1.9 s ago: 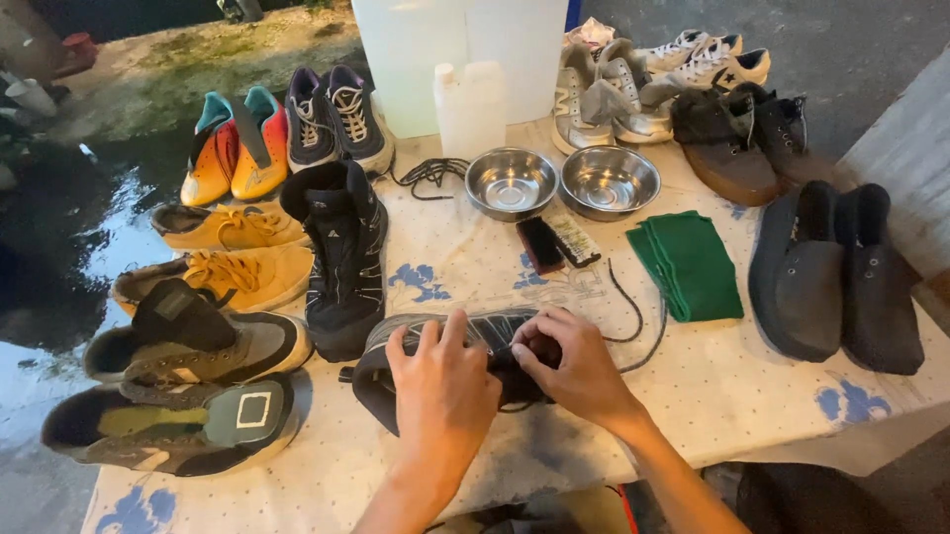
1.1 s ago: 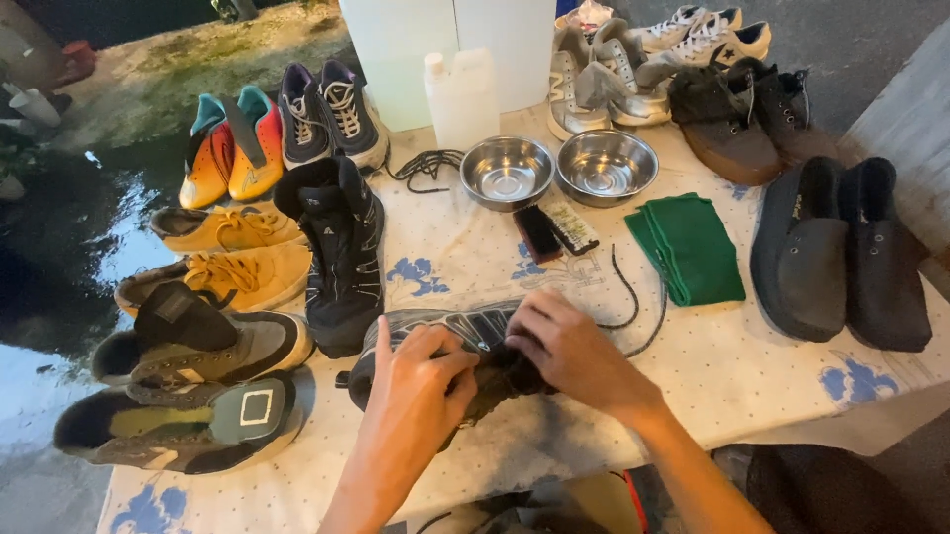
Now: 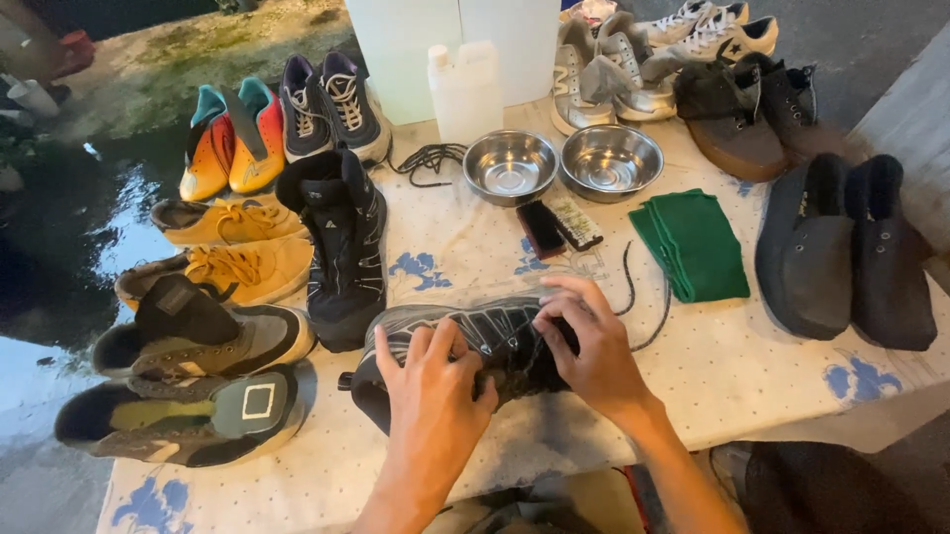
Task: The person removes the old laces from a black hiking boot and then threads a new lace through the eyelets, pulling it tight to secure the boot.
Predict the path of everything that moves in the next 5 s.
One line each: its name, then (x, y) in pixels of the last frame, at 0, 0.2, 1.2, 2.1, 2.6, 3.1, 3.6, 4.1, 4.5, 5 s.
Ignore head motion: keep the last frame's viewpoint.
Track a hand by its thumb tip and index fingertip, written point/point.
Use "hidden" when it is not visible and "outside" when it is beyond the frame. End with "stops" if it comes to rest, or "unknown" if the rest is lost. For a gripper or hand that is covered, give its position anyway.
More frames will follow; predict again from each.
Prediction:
black hiking boot: (490, 353) (489, 352) (508, 319) (507, 326) stops
black shoelace: (634, 309) (634, 308) (659, 309) (536, 398) (515, 404) (384, 400) (533, 359) (424, 407) (572, 344) (431, 407)
left hand: (486, 373)/(475, 379) (477, 375)/(475, 386) (495, 364)/(493, 354) (516, 400)/(509, 400) (499, 413)/(495, 437) (320, 429)/(316, 471) (365, 446)/(369, 447) (367, 454)/(368, 453) (385, 441)/(389, 443) (387, 443)/(389, 445)
right hand: (538, 320)/(541, 321) (544, 313)/(542, 313) (584, 322)/(581, 310) (525, 343)/(535, 346) (524, 342)/(536, 344) (528, 336)/(536, 339) (644, 304)/(645, 294) (555, 341)/(556, 331) (631, 318)/(645, 276) (557, 337)/(553, 327)

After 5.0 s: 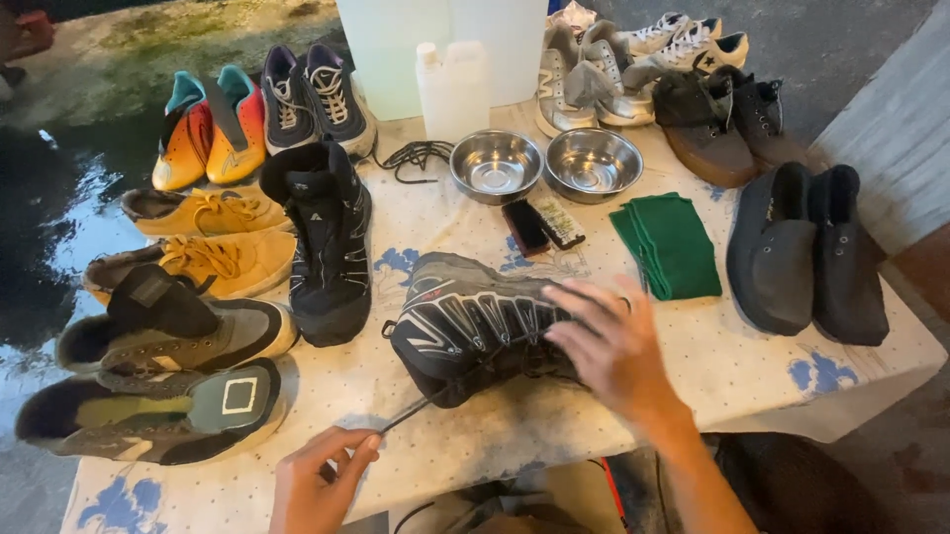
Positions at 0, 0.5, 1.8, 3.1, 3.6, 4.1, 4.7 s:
black shoelace: (423, 403) (610, 302) (637, 312) (643, 303) (579, 380) (634, 367) (641, 415)
left hand: (378, 441)/(379, 443) (421, 435)/(421, 431) (499, 346)/(501, 359) (519, 356)/(513, 375) (516, 364)/(511, 378) (510, 364)/(507, 379) (510, 372)/(501, 385)
right hand: (548, 335)/(546, 325) (640, 299)/(648, 287) (526, 336)/(528, 333) (535, 364)/(555, 361) (597, 370)/(610, 387) (702, 352)/(693, 319) (786, 433)/(793, 439)

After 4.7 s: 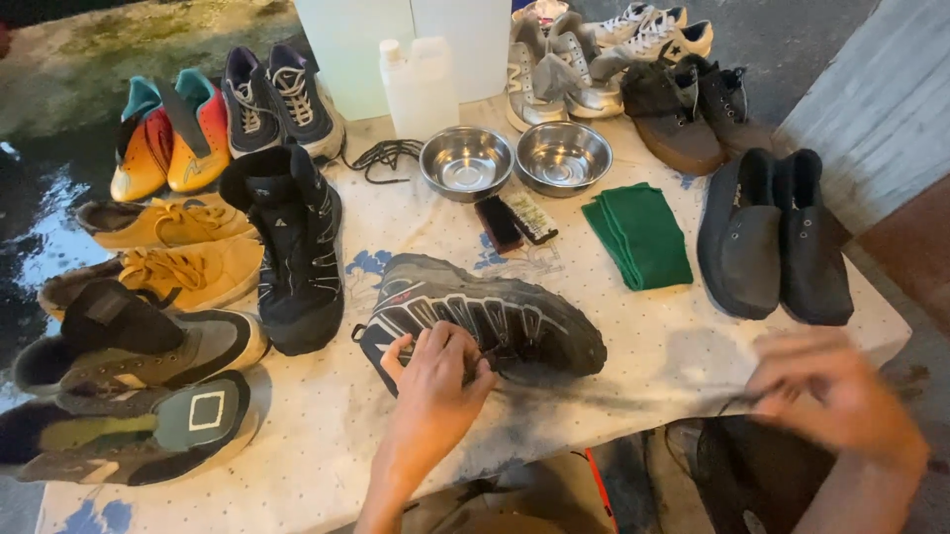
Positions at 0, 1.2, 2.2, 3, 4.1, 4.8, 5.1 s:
black shoelace: (609, 400) (501, 416) (529, 368) (560, 345) (613, 324) (593, 321) (590, 322)
left hand: (480, 365)/(471, 379) (464, 340)/(434, 346) (446, 340)/(448, 338) (446, 352)/(440, 373) (473, 373)/(460, 386) (472, 367)/(461, 383) (473, 365)/(461, 386)
right hand: (746, 411)/(754, 416) (525, 357)/(532, 357) (581, 374)/(587, 380) (618, 343)/(631, 334) (646, 321)/(657, 289) (621, 317)/(626, 306) (589, 336)/(591, 303)

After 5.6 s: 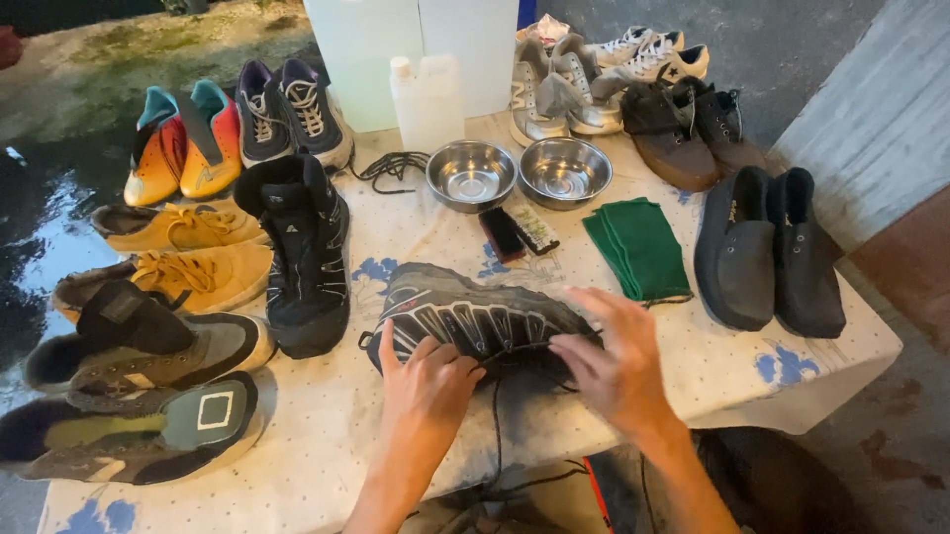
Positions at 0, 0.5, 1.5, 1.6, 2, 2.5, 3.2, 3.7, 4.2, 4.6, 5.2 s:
black hiking boot: (482, 323) (481, 324) (488, 326) (486, 328) (474, 317) (486, 313) (490, 298) (484, 289) stops
black shoelace: (557, 363) (590, 331) (652, 312) (652, 312) (652, 312) (652, 312) (664, 309) (671, 310) (668, 309) (613, 323) (614, 324)
left hand: (478, 370)/(465, 388) (460, 354)/(466, 368) (458, 317)/(447, 298) (467, 285)/(435, 278) (451, 239)/(438, 252) (535, 330)/(479, 341) (495, 289)/(482, 291) (480, 294)/(470, 283) (479, 291)/(469, 284) (467, 301)/(468, 292) (477, 297)/(469, 291)
right hand: (550, 348)/(556, 330) (616, 335)/(622, 321) (606, 347)/(615, 295) (569, 403)/(589, 302) (532, 362)/(551, 297) (540, 355)/(557, 300) (527, 293)/(518, 288) (526, 275)/(531, 277) (515, 285)/(521, 283) (569, 267)/(572, 262) (539, 276)/(551, 275)

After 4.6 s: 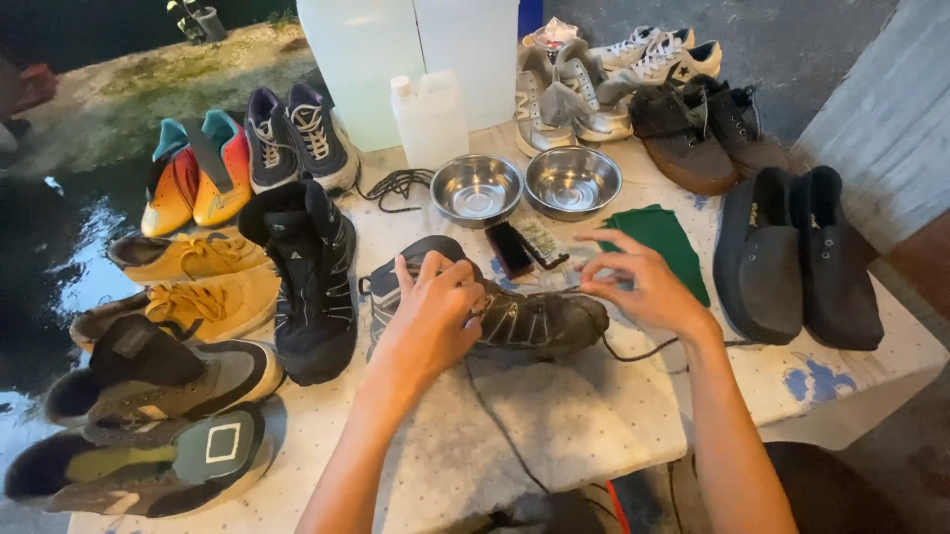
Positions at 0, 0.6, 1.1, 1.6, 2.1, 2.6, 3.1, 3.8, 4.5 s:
black hiking boot: (484, 311) (481, 313) (483, 315) (481, 317) (483, 313) (479, 310) (480, 310) (466, 311) (463, 314)
black shoelace: (623, 349) (623, 352) (622, 353) (612, 355) (612, 346) (611, 339) (586, 274) (658, 329) (573, 288)
left hand: (472, 325)/(472, 316) (481, 321)/(473, 316) (480, 330)/(472, 326) (477, 324)/(474, 323) (477, 321)/(474, 323) (481, 314)/(475, 322) (477, 319)/(472, 325) (477, 314)/(468, 331) (475, 316)/(464, 336)
right hand: (577, 288)/(580, 282) (544, 299)/(557, 298) (541, 317)/(541, 288) (550, 306)/(561, 301) (566, 295)/(567, 273) (529, 302)/(535, 302) (618, 256)/(623, 268) (533, 307)/(527, 298) (549, 300)/(543, 270)

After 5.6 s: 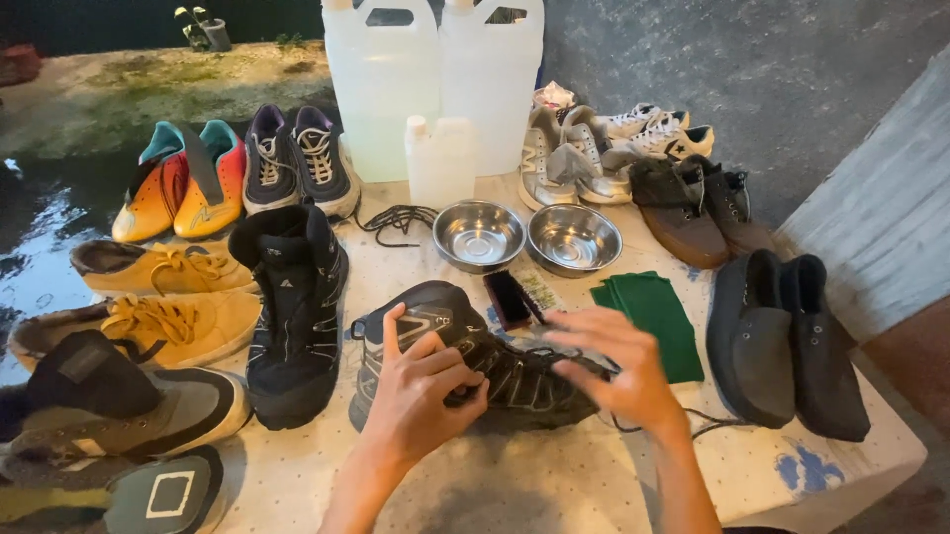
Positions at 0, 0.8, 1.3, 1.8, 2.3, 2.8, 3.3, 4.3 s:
black hiking boot: (475, 371) (484, 367) (488, 368) (482, 372) (493, 396) (496, 417) (486, 416) (484, 413)
black shoelace: (623, 423) (694, 411) (627, 414) (696, 415) (653, 388) (613, 391) (670, 398) (667, 404)
left hand: (484, 374)/(479, 388) (482, 361)/(469, 346) (476, 353)/(475, 310) (473, 350)/(478, 310) (490, 386)/(478, 359) (513, 480)/(486, 440) (539, 423)/(530, 404) (547, 455)/(565, 413)
right hand: (552, 366)/(544, 339) (545, 365)/(544, 364) (595, 361)/(591, 357) (535, 375)/(538, 373) (688, 325)/(677, 331) (613, 375)/(608, 347) (580, 419)/(573, 410) (564, 433)/(560, 423)

